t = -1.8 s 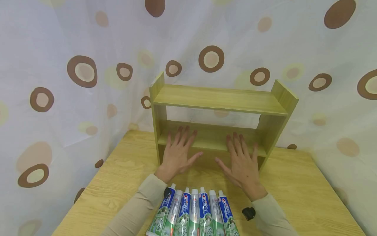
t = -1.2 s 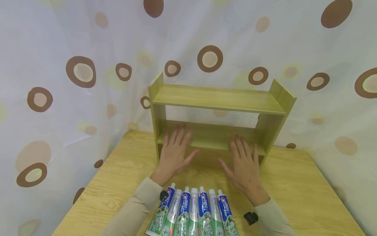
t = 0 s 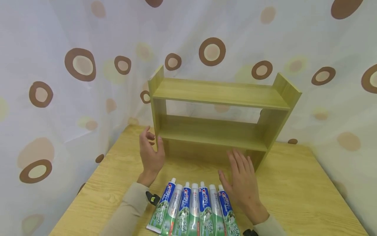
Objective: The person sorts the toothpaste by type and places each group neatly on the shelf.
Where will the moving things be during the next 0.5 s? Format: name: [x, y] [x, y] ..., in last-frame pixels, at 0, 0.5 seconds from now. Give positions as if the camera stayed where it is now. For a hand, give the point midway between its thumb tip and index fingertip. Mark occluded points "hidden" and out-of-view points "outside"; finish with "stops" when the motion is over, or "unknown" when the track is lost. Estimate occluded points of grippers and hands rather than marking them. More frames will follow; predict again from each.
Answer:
right hand: [227, 159] [228, 167]

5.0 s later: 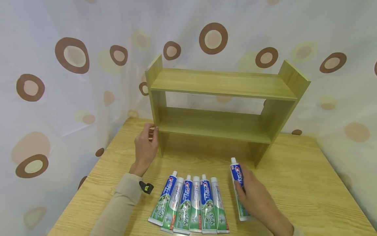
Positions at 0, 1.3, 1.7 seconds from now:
blue and green toothpaste tube: hidden [252, 166] [258, 159]

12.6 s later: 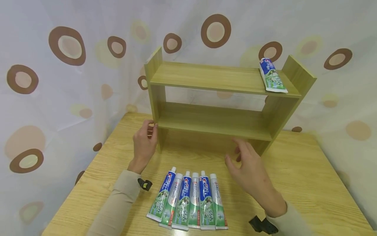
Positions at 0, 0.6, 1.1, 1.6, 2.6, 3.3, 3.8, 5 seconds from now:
silver and green toothpaste tube: [217, 201] [217, 201] [217, 201] [217, 200] [217, 199] [219, 199] [222, 193] [236, 165]
right hand: [231, 147] [223, 166] [219, 182] [217, 190] [217, 191] [221, 198] [224, 190] [238, 165]

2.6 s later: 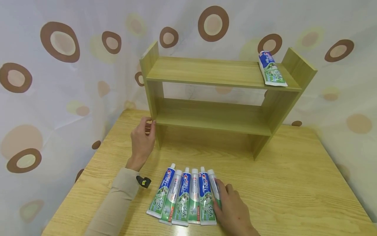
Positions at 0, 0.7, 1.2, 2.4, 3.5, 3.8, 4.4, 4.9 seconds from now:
silver and green toothpaste tube: [217, 195] [219, 195] [222, 189] [235, 162] [246, 143] [246, 137] [247, 127] [248, 123]
right hand: [217, 187] [221, 194] [224, 186] [237, 161] [246, 142] [247, 137] [249, 130] [250, 125]

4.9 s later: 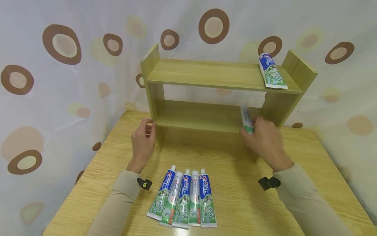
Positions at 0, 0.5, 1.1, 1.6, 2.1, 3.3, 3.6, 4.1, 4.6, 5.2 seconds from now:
right hand: [250, 127] [250, 128] [248, 126] [248, 123] [247, 122] [249, 120] [253, 120] [247, 132] [228, 151] [213, 171]

